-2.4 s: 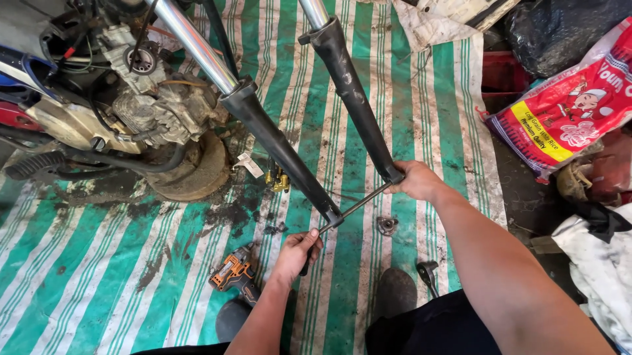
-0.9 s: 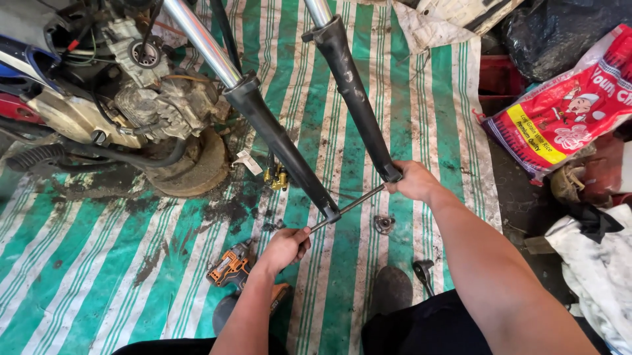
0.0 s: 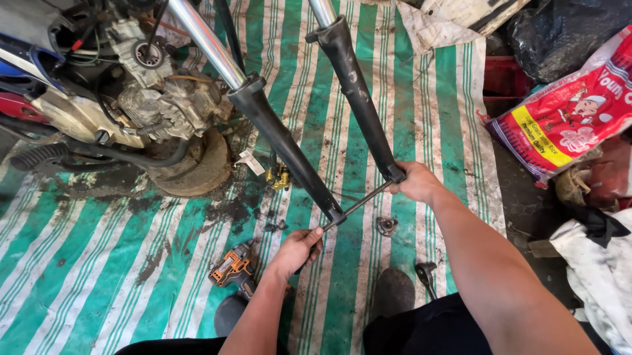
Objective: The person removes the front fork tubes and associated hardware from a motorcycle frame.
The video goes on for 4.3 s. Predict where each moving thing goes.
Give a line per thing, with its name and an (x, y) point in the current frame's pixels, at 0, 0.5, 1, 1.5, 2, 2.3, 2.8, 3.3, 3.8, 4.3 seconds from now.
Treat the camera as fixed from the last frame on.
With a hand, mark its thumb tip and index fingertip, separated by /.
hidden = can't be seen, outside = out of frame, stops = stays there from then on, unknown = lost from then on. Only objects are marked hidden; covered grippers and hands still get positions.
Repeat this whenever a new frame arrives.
black socket tool: (301, 265) (303, 266) (299, 258) (306, 219) (289, 235) (278, 249) (281, 229) (300, 239) (321, 249) (327, 261)
left hand: (319, 227)/(320, 249) (315, 223)/(320, 247) (308, 213)/(317, 243) (270, 199)/(298, 209) (285, 226)/(276, 223) (261, 225)/(264, 226) (276, 225)/(280, 226) (298, 215)/(300, 217) (313, 217)/(321, 224) (323, 220)/(332, 235)

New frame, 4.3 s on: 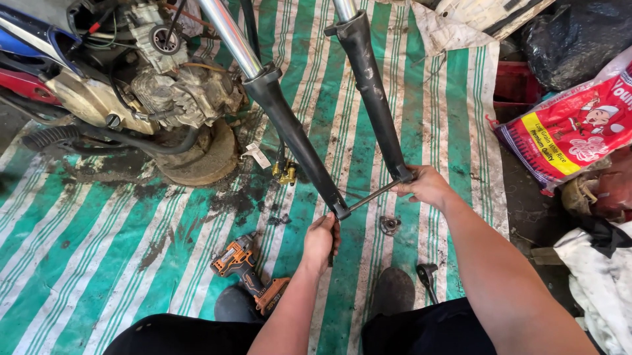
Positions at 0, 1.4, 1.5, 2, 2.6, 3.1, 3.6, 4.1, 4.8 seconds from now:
black socket tool: (331, 254) (327, 254) (327, 254) (328, 254) (309, 201) (318, 200) (304, 208) (310, 229) (317, 258)
left hand: (329, 213)/(337, 228) (331, 212)/(338, 229) (331, 213)/(337, 231) (332, 213)/(338, 230) (337, 203)/(318, 188) (345, 201)/(329, 195) (322, 199)/(320, 210) (334, 212)/(339, 226) (327, 218)/(329, 235)

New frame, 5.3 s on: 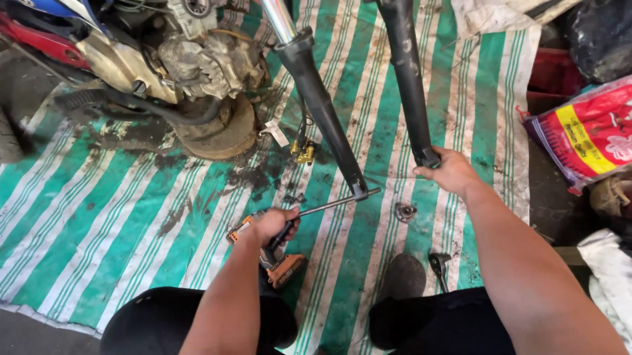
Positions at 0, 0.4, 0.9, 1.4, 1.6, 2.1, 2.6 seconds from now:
long steel axle bolt: (336, 203) (304, 212) (211, 185) (254, 246) (249, 254) (249, 259) hidden
black socket tool: (279, 237) (251, 250) (231, 269) (212, 286) (214, 295) (212, 268) (249, 237)
black and chrome fork leg: (317, 99) (317, 99) (325, 109) (350, 123) (364, 125) (379, 125) (386, 123)
scuffed black and chrome fork leg: (410, 77) (414, 80) (422, 79) (436, 109) (440, 122) (447, 121) (447, 121)
left hand: (297, 206)/(294, 224) (266, 214)/(265, 230) (202, 180)/(189, 193) (221, 252)/(224, 268) (223, 258)/(228, 272) (217, 269)/(214, 264) (247, 245)/(248, 228)
right hand: (418, 174)/(424, 161) (422, 178)/(430, 165) (355, 219)/(369, 198) (369, 227)/(371, 212) (374, 227)/(376, 215) (370, 235)/(391, 222) (398, 256)/(399, 232)

